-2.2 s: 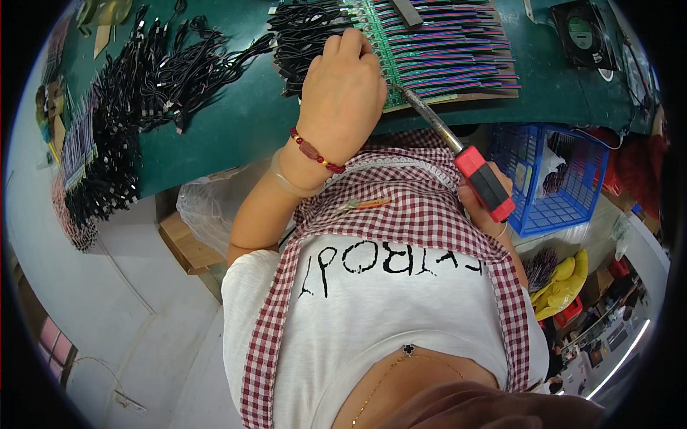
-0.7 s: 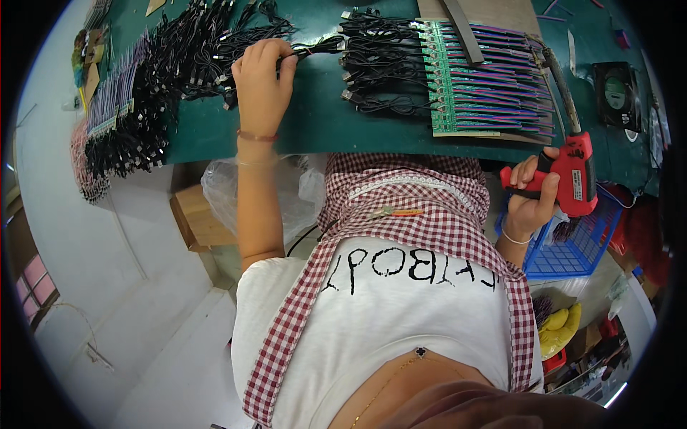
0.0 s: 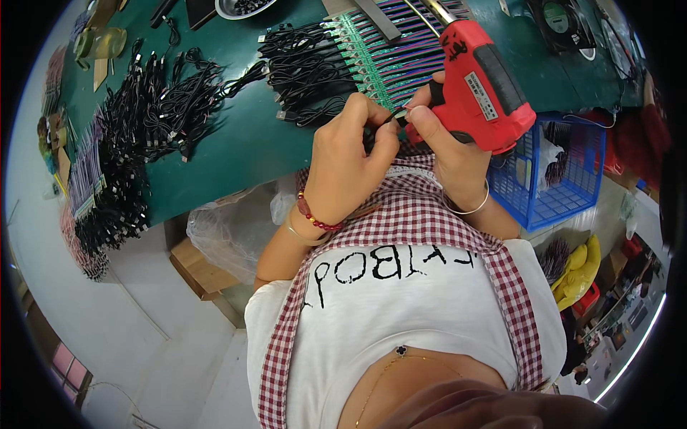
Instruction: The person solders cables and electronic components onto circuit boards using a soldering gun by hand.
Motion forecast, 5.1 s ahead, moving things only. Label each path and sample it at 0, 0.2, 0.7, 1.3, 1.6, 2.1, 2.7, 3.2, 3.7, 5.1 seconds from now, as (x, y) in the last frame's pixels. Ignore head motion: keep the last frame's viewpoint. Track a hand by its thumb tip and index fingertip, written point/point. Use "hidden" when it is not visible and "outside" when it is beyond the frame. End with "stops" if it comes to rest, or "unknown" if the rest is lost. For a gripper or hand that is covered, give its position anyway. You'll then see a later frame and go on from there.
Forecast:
red soldering gun: (480, 88) (474, 91) (457, 79) (464, 91) (440, 81) (485, 102) (495, 175) (495, 181) (492, 182) (523, 147)
bundled black USB cable: (374, 134) (377, 132) (386, 139) (377, 135) (373, 137) (358, 120) (303, 128) (302, 129) (300, 129) (324, 120)
left hand: (386, 122)/(378, 122) (393, 123)/(388, 123) (399, 129)/(392, 129) (389, 124)/(385, 127) (388, 125)/(384, 124) (371, 111)/(366, 110) (370, 106)/(364, 107) (371, 104)/(365, 106) (369, 104)/(364, 106) (253, 76)/(245, 64)
right hand: (416, 116)/(435, 74) (415, 121)/(430, 83) (412, 120)/(413, 104) (410, 125)/(424, 91) (411, 122)/(413, 108) (448, 126)/(453, 99) (465, 189)/(464, 181) (460, 193)/(465, 180) (461, 195)/(464, 185) (495, 156)/(490, 132)

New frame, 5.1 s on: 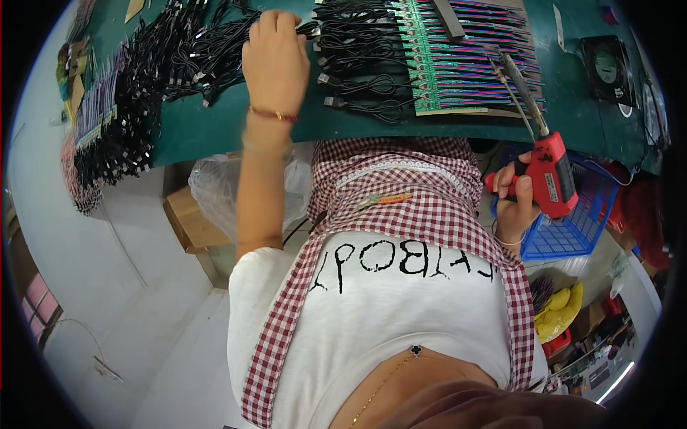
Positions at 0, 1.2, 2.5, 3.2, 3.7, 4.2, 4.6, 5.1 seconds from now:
red soldering gun: (551, 177) (522, 106) (516, 114) (497, 101) (533, 182) (508, 204) (518, 207) (512, 208)
bundled black USB cable: (301, 30) (432, 160) (429, 142) (429, 135) (342, 101) stops
left hand: (301, 34)/(297, 20) (423, 136)/(429, 125) (446, 139)/(439, 136) (431, 125)/(433, 121) (417, 100)/(415, 96) stops
right hand: (524, 177)/(523, 154) (454, 125)/(475, 93) (463, 132)/(463, 121) (460, 128)/(461, 114) (500, 187)/(505, 166) (475, 209)/(485, 198) (482, 210)/(490, 201) (479, 212)/(485, 203)

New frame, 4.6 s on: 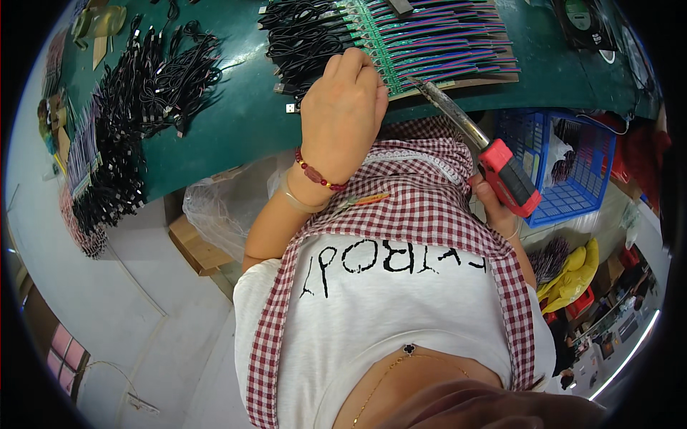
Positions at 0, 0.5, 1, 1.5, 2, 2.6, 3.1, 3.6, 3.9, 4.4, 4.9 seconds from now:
red soldering gun: (509, 178) (502, 180) (503, 180) (505, 179) (550, 156) (559, 65) (488, 1) (485, 1) (484, 0) (479, 4) outside
bundled black USB cable: (295, 108) (295, 108) (294, 106) (295, 106) (294, 108) (330, 111) stops
green circuit board strip with colored wires: (375, 42) (375, 42) (375, 42) (375, 42) (375, 42) (375, 42) (373, 46) (373, 45) (371, 44) (358, 50) (359, 50)
left hand: (379, 86)/(374, 84) (380, 86)/(373, 83) (379, 87)/(376, 83) (380, 88)/(375, 84) (377, 88)/(374, 83) (340, 44)/(331, 31) (365, 5)/outside (364, 4)/(329, 14) (362, 5)/(330, 7) (346, 8)/(342, 5) (349, 6)/(347, 2)
right hand: (472, 187)/(478, 175) (468, 189)/(473, 179) (466, 191)/(472, 179) (467, 190)/(472, 178) (520, 163)/(514, 133) (546, 78)/(520, 44) (474, 16)/outside unknown

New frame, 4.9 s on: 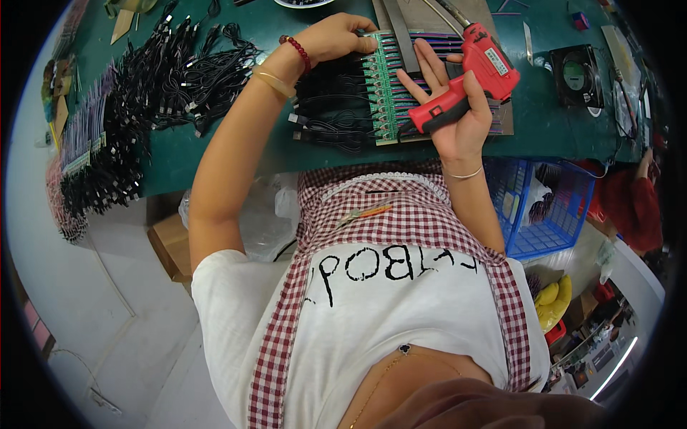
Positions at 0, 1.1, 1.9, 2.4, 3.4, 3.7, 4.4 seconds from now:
red soldering gun: (488, 64) (492, 62) (505, 76) (501, 72) (493, 70) (524, 75) (515, 71)
green circuit board strip with colored wires: (381, 88) (388, 90) (396, 86) stops
left hand: (380, 47)/(377, 41) (388, 56)/(388, 54) (403, 115)/(394, 68) unknown
right hand: (472, 72)/(455, 56) (483, 71)/(463, 58) (498, 81)/(476, 66) (495, 77)/(473, 61) (491, 76)/(467, 62) (517, 82)/(495, 64) (510, 81)/(492, 67)

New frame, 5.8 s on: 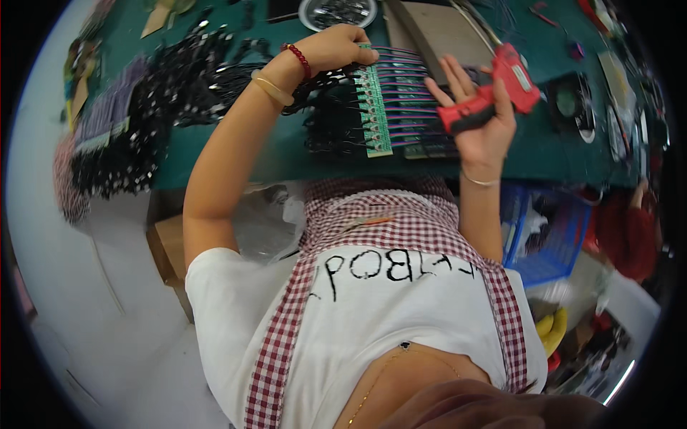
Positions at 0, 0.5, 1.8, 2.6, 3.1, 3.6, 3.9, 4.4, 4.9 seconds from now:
red soldering gun: (513, 80) (532, 112) (535, 123) (507, 91) (504, 92) (517, 95) (540, 122) (546, 125) (553, 129)
green circuit board strip with colored wires: (371, 103) (93, 135) (107, 126) stops
green circuit board strip with colored wires: (413, 139) (413, 139) (413, 139) (415, 106) (413, 107) (411, 107) (405, 104) stops
left hand: (377, 61)/(367, 58) (73, 130)/(75, 131) (74, 99)/(73, 100) (418, 96)/(402, 100) (412, 97)/(398, 101) (408, 93)/(394, 100) (357, 12)/(352, 3) (349, 7)/outside (366, 71)/(364, 68)
right hand: (501, 85)/(486, 71) (519, 110)/(505, 95) (525, 120)/(515, 106) (498, 99)/(484, 85) (495, 97)/(482, 84) (511, 100)/(497, 84) (532, 130)/(519, 113) unknown

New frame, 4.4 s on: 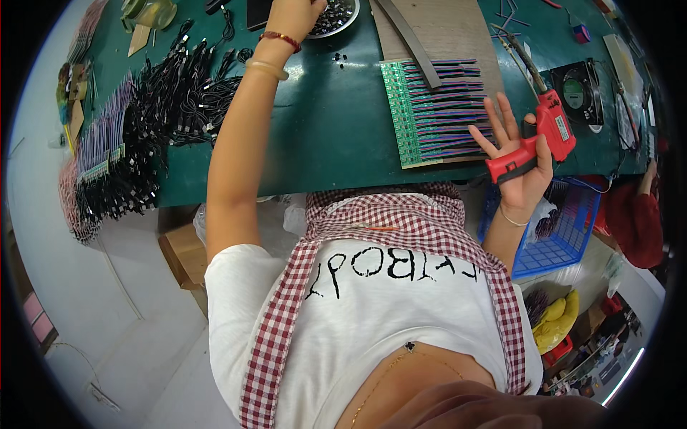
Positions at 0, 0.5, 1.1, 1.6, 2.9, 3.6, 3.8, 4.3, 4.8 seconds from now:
red soldering gun: (552, 122) (559, 126) (556, 129) (496, 123) (493, 133) (486, 136) (484, 136) (486, 135) (497, 143)
small black electronic component: hidden hidden hidden (439, 150) (382, 73) stops
left hand: (328, 4)/outside (356, 72)/(352, 69) (347, 66)/(343, 62) (431, 150)/(429, 143) (379, 71)/(378, 80) stops

